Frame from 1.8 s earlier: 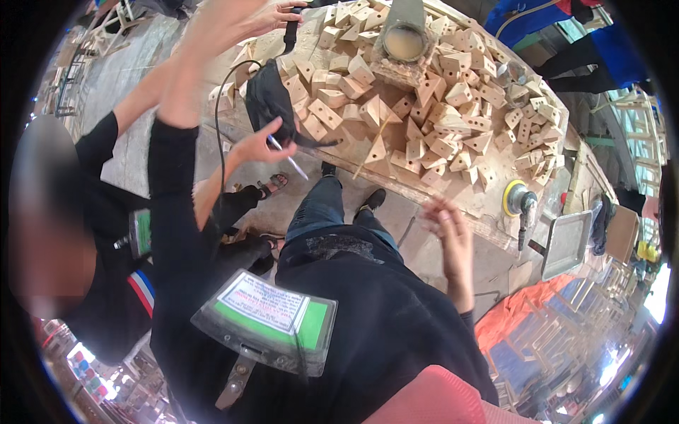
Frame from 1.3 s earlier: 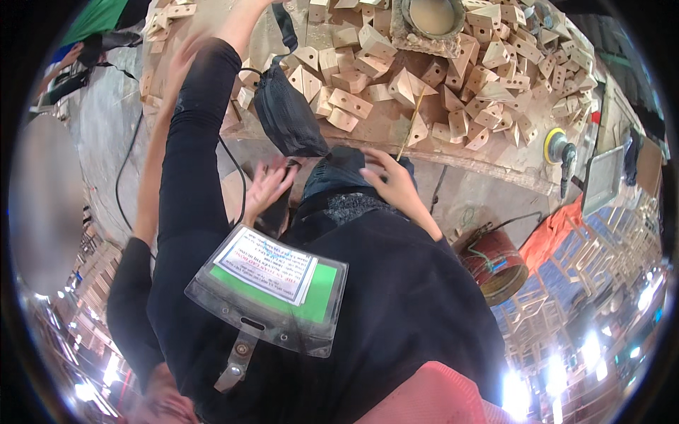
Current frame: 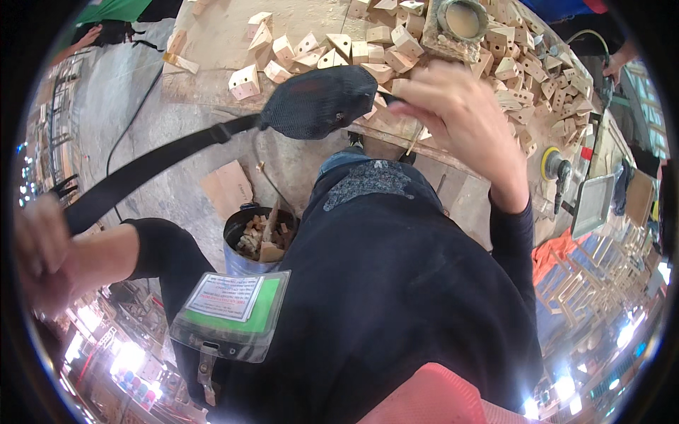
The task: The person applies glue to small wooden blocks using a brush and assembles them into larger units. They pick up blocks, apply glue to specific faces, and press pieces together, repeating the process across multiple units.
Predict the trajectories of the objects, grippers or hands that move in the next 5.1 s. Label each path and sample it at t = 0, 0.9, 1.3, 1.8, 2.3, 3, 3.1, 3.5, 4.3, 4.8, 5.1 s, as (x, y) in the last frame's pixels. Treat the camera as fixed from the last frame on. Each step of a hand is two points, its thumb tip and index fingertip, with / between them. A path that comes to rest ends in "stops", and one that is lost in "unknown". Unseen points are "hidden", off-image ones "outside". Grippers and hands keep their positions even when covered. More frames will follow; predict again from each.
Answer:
black mesh pouch with buckle strap: (318, 102) (281, 199) (276, 227) (341, 266) hidden hidden hidden (491, 301) (506, 250) (520, 220) (524, 252)
right hand: (396, 111)/(408, 102) (380, 109)/(386, 33) (499, 184)/(496, 175) (467, 223)/(466, 224) (462, 225)/(463, 228) (464, 251)/(463, 259) (467, 269)/(466, 279) (525, 282)/(511, 293) (516, 251)/(519, 220) (545, 217)/(526, 207) (551, 242)/(545, 237)

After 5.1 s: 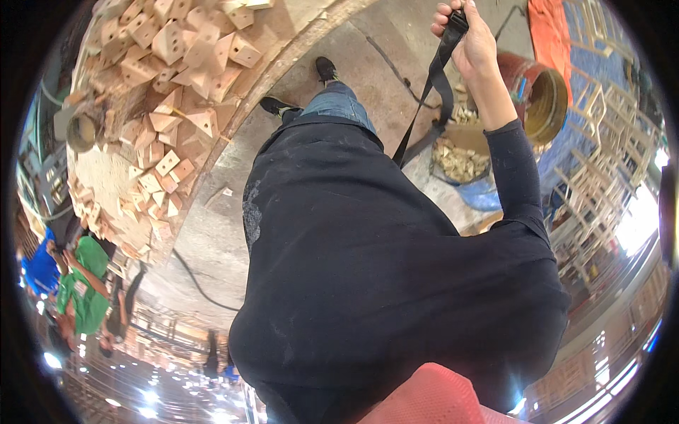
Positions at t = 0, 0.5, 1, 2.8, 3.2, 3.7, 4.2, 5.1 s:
black mesh pouch with buckle strap: (443, 58) (249, 151) (231, 180) (238, 225) (240, 228) (232, 117) (230, 219) hidden
left hand: (231, 265)/(241, 260) (216, 247)/(229, 224) (230, 237)/(238, 218) (225, 217)/(241, 203) (228, 220)/(242, 196) (231, 219)/(234, 206) (228, 222)/(231, 201) (259, 185)/(272, 175)
right hand: outside/(455, 2) (228, 122)/(236, 150) (201, 168)/(205, 154) (229, 170)/(245, 174) (221, 149)/(235, 152) (226, 105)/(239, 113) (224, 81)/(236, 94) (252, 151)/(270, 142)

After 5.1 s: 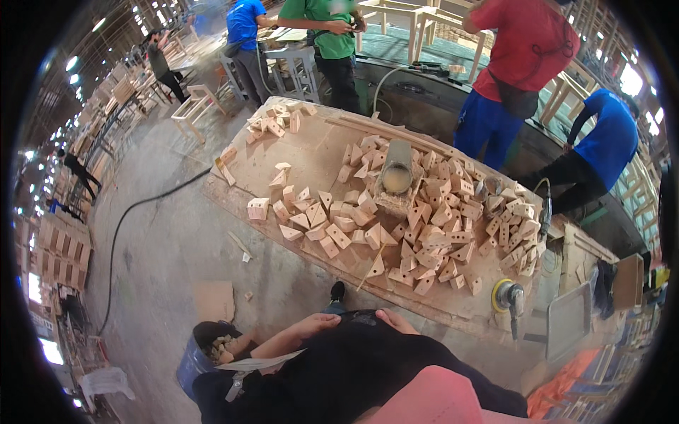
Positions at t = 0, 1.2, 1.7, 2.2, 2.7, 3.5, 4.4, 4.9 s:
left hand: (341, 319)/(347, 326) (356, 340)/(360, 346) (345, 340)/(352, 348) (345, 339)/(350, 349) (342, 334)/(345, 344) (285, 298)/(291, 294) (331, 248)/(336, 242) unknown
right hand: (377, 312)/(376, 320) (375, 330)/(373, 330) (364, 334)/(361, 338) (354, 344)/(358, 337) (350, 343)/(356, 333) (403, 290)/(400, 283) (398, 302)/(401, 280) unknown

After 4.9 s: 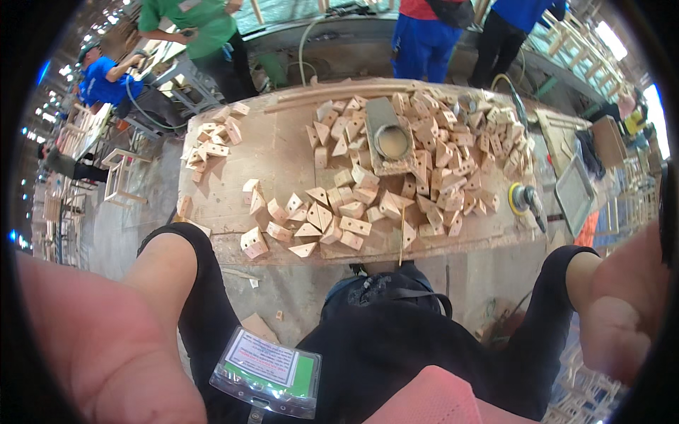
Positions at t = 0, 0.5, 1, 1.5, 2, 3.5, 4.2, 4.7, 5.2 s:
black mesh pouch with buckle strap: hidden hidden hidden hidden hidden hidden (456, 371) (432, 359) hidden

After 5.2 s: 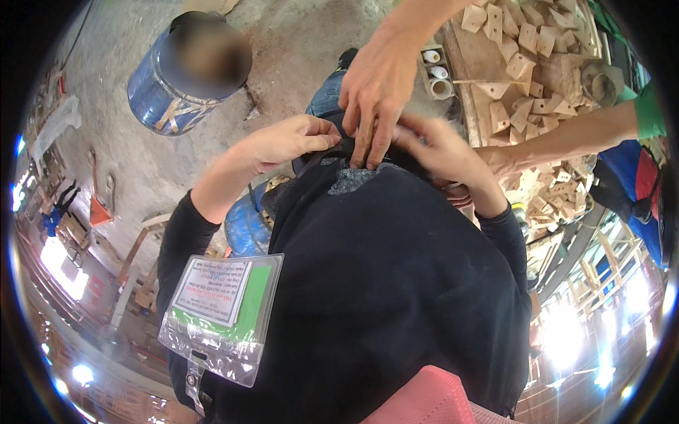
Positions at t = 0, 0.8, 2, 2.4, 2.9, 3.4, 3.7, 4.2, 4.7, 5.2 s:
left hand: (337, 143)/(343, 146) (344, 66)/(347, 74) (351, 40)/(360, 53) (352, 34)/(362, 45) (356, 31)/(365, 45) (361, 34)/(370, 45) (364, 33)/(371, 45) (363, 19)/(376, 31) (368, 6)/(376, 23) (375, 27)/(381, 37)
right hand: (393, 139)/(388, 130) (516, 96)/(512, 82) (513, 78)/(522, 68) (522, 77)/(531, 64) (545, 92)/(550, 79) (544, 93)/(551, 84) (539, 90)/(546, 81) (445, 129)/(457, 121) (435, 76)/(425, 69) (464, 96)/(457, 87)

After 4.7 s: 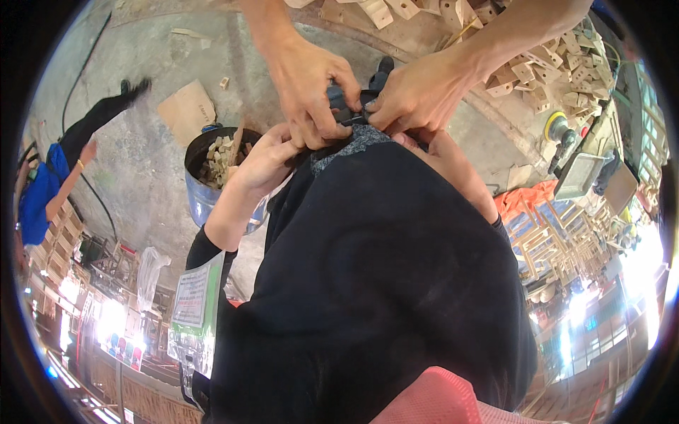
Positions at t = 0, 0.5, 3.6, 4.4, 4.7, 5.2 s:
left hand: (303, 137)/(321, 126) (323, 141)/(334, 129) unknown
right hand: (392, 139)/(383, 127) (424, 134)/(417, 119) unknown

